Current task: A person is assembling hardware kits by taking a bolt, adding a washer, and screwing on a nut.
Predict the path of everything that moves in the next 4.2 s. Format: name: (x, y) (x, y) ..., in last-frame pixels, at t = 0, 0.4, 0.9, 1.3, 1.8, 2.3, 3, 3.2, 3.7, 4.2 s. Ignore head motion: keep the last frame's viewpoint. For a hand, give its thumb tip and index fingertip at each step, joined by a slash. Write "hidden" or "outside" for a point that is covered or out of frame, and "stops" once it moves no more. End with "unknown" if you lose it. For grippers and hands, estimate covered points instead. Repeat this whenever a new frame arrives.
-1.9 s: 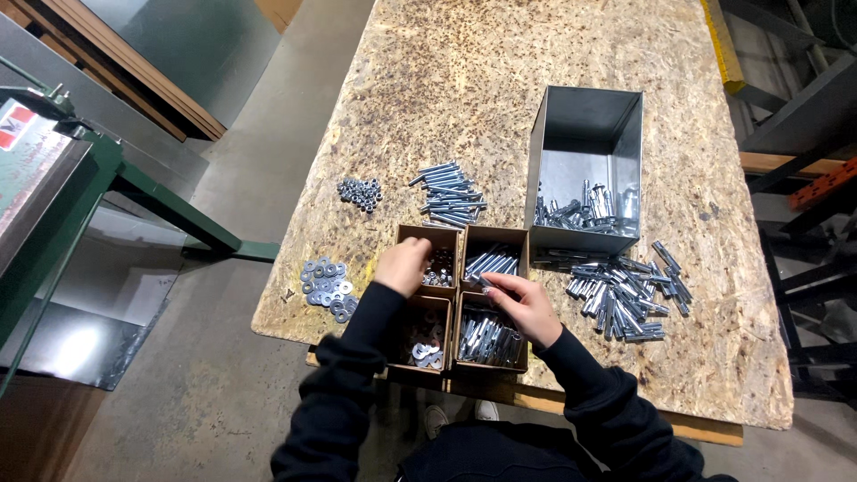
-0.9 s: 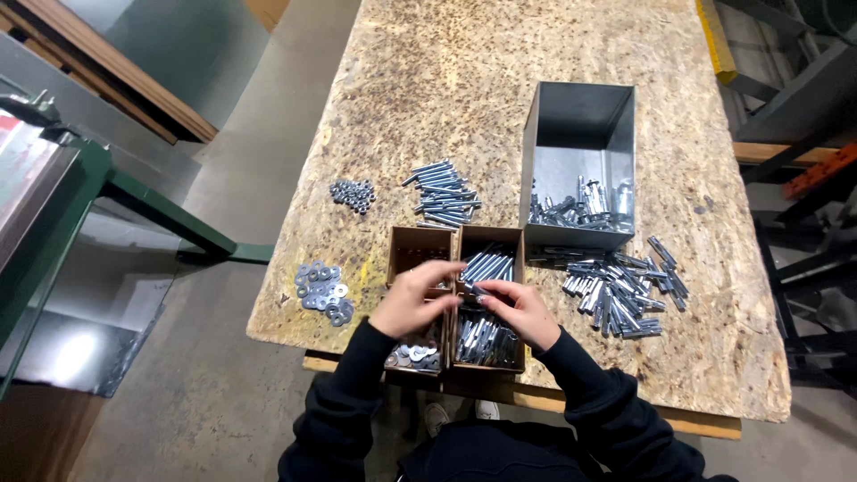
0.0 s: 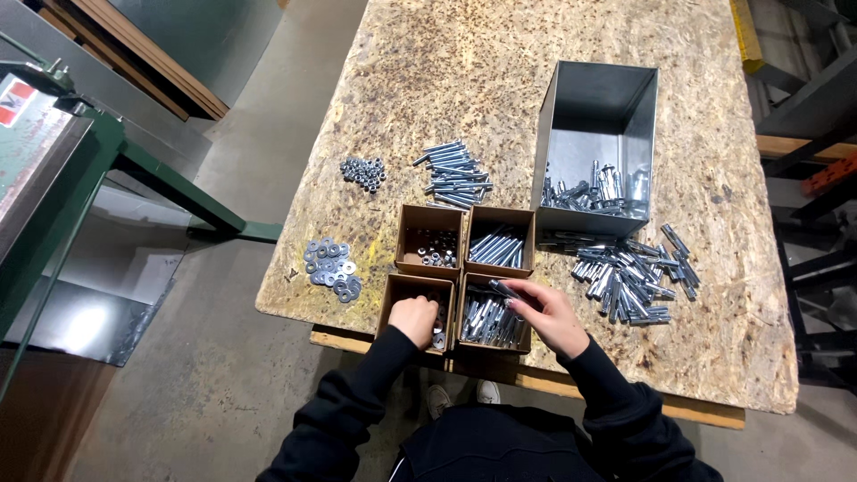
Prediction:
silver sleeve anchor bolt: (502, 289) (509, 292) (509, 283) (552, 274) (525, 286) (495, 207) hidden hidden hidden hidden
left hand: (428, 319)/(429, 314) (446, 302)/(434, 299) (493, 274)/(496, 266) (499, 295)/(495, 291) (516, 292)/(519, 274) (507, 214)/(501, 209) (507, 235)/(500, 234) (507, 227)/(503, 229) (485, 228)/(484, 231) (485, 232)/(483, 240)
right hand: (510, 301)/(501, 281) (517, 301)/(508, 282) (516, 304)/(513, 277) (556, 283)/(550, 265) (532, 292)/(528, 275) (568, 275)/(571, 254) (603, 262)/(606, 246) (610, 232)/(613, 218) (610, 177)/(589, 175) (591, 176)/(586, 179)

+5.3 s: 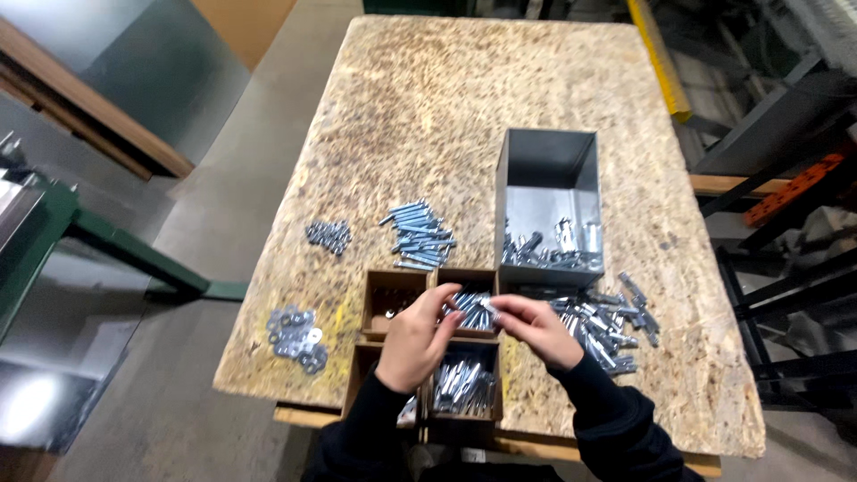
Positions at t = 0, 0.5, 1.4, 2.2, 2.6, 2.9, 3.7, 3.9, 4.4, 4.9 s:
silver sleeve anchor bolt: (478, 305) (453, 332) (427, 341) (423, 314) (421, 311) (425, 302) (447, 297) (450, 300) (433, 318) (465, 331)
left hand: (457, 312)/(456, 288) (435, 317)/(427, 338) (416, 319)/(406, 345) (411, 290)/(407, 331) (409, 289)/(404, 314) (416, 294)/(418, 290) (408, 311)/(408, 306) (413, 317)/(411, 317) (434, 327)/(440, 297) (396, 372)/(399, 357)
right hand: (496, 316)/(484, 303) (465, 343)/(456, 330) (433, 350)/(424, 334) (426, 322)/(419, 306) (425, 320)/(417, 304) (431, 311)/(421, 297) (451, 305)/(446, 290) (456, 310)/(451, 295) (442, 327)/(437, 309) (471, 339)/(464, 323)

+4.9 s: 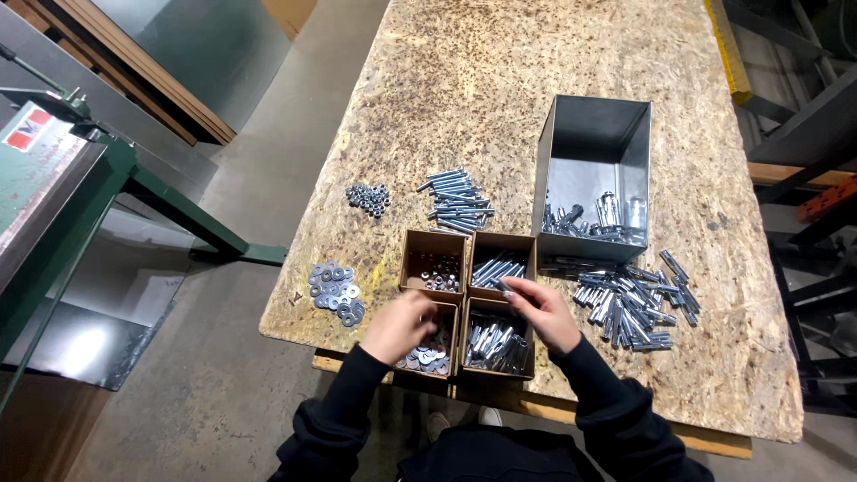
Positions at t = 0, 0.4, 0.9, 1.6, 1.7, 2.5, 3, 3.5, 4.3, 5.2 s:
silver sleeve anchor bolt: (503, 288) (511, 319) (515, 327) (561, 316) (560, 314) (490, 272) hidden hidden hidden hidden
silver sleeve anchor bolt: hidden hidden hidden hidden hidden hidden hidden hidden (592, 193) (481, 297)
left hand: (433, 323)/(437, 310) (427, 347)/(429, 339) (520, 337)/(524, 318) (499, 333)/(501, 321) (502, 334)/(497, 329) (428, 301)/(433, 303) (484, 261)/(486, 265) (516, 225)/(515, 228) (504, 236)/(504, 242) (468, 290)/(474, 287)
right hand: (510, 296)/(503, 281) (521, 320)/(511, 305) (529, 330)/(520, 324) (567, 325)/(561, 310) (564, 323)/(557, 309) (495, 276)/(491, 278) (573, 215)/(569, 214) (555, 209)/(576, 210) (586, 194)/(587, 205) (490, 303)/(478, 304)

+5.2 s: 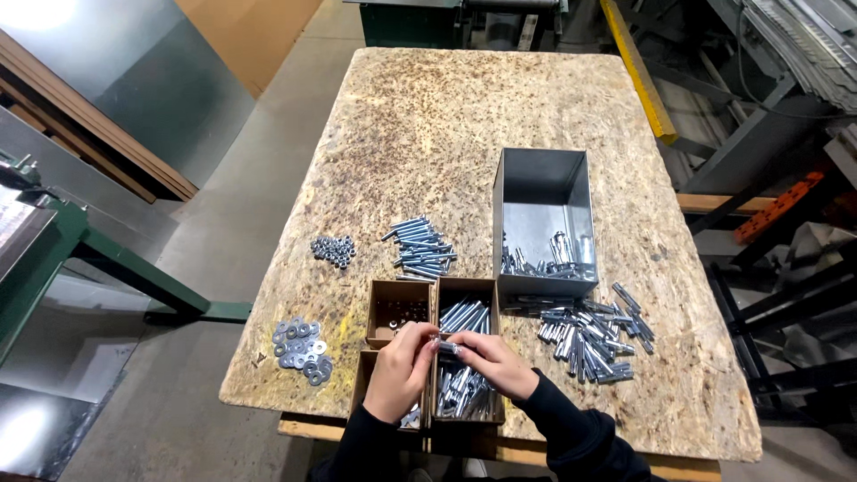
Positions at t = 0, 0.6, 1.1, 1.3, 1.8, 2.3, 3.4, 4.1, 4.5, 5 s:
left hand: (432, 340)/(437, 336) (422, 330)/(425, 336) (430, 325)/(421, 343) (427, 330)/(424, 332) (429, 333)/(413, 354) (441, 330)/(426, 351) (444, 333)/(430, 357) (446, 334)/(437, 343) (443, 328)/(437, 337) (430, 324)/(426, 345)

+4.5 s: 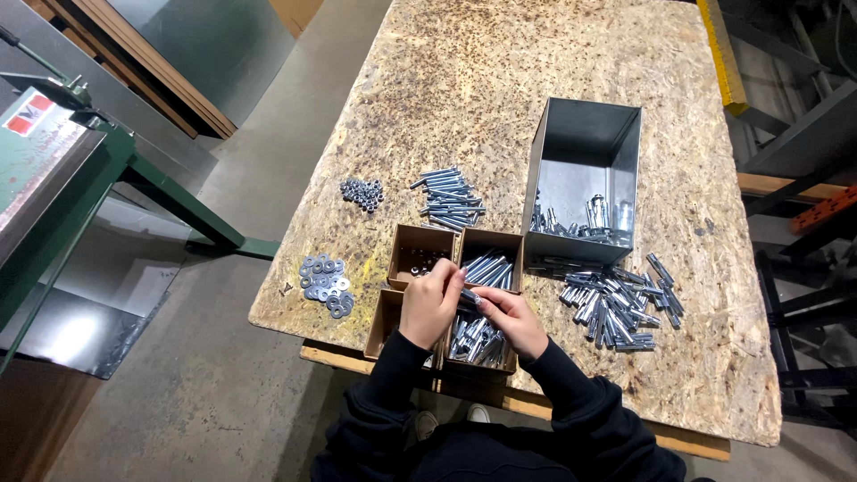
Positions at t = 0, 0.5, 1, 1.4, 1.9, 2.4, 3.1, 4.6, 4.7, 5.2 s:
silver sleeve anchor bolt: (470, 296) (470, 291) (492, 284) (499, 288) (457, 288) (464, 297) (466, 306) (494, 319) (485, 322) (453, 297)
left hand: (462, 272)/(455, 281) (450, 269)/(444, 290) (428, 260)/(425, 257) (431, 264)/(426, 256) (445, 288)/(450, 270) (416, 335)/(417, 332) (462, 313)/(463, 288) (490, 319)/(496, 304) (483, 323)/(488, 313) (446, 284)/(446, 285)
right hand: (476, 294)/(464, 284) (479, 292)/(465, 283) (504, 290)/(491, 282) (512, 294)/(499, 285) (468, 288)/(454, 279) (476, 303)/(463, 295) (479, 311)/(466, 303) (506, 324)/(497, 309) (494, 329)/(485, 314) (497, 277)/(498, 274)

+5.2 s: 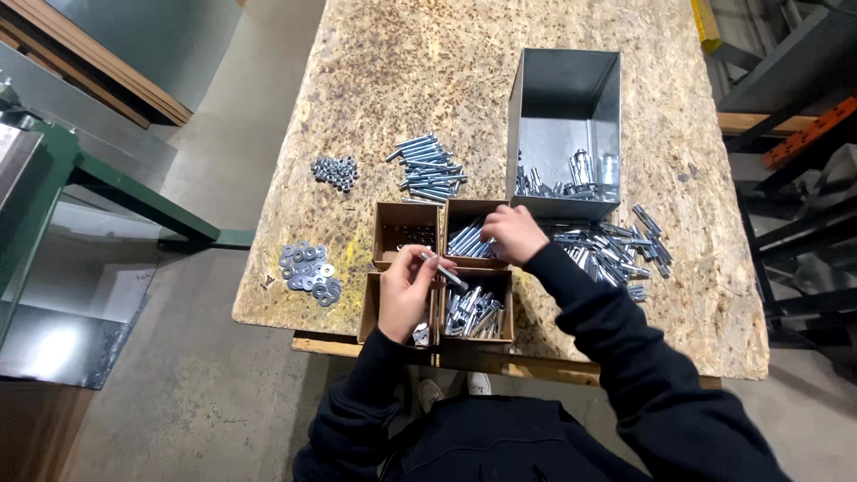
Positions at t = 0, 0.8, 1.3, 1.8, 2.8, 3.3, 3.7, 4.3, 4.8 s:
silver sleeve anchor bolt: (445, 272) (416, 253) (492, 218) hidden hidden hidden hidden hidden hidden
silver sleeve anchor bolt: hidden hidden hidden hidden hidden (582, 155) (502, 211) (432, 281) (445, 289)
left hand: (436, 259)/(436, 260) (401, 237)/(403, 236) (496, 218)/(490, 214) (470, 209)/(469, 211) (497, 195)/(494, 200) (493, 198)/(490, 202) (469, 226)/(472, 202) (412, 272)/(414, 274) (425, 279)/(424, 282)
right hand: (487, 244)/(487, 241) (475, 314)/(473, 307) (535, 292)/(535, 287) (581, 234)/(581, 233) (553, 181)/(553, 180) (594, 150)/(596, 147) (532, 207)/(530, 199) (441, 288)/(428, 276) (461, 294)/(447, 285)

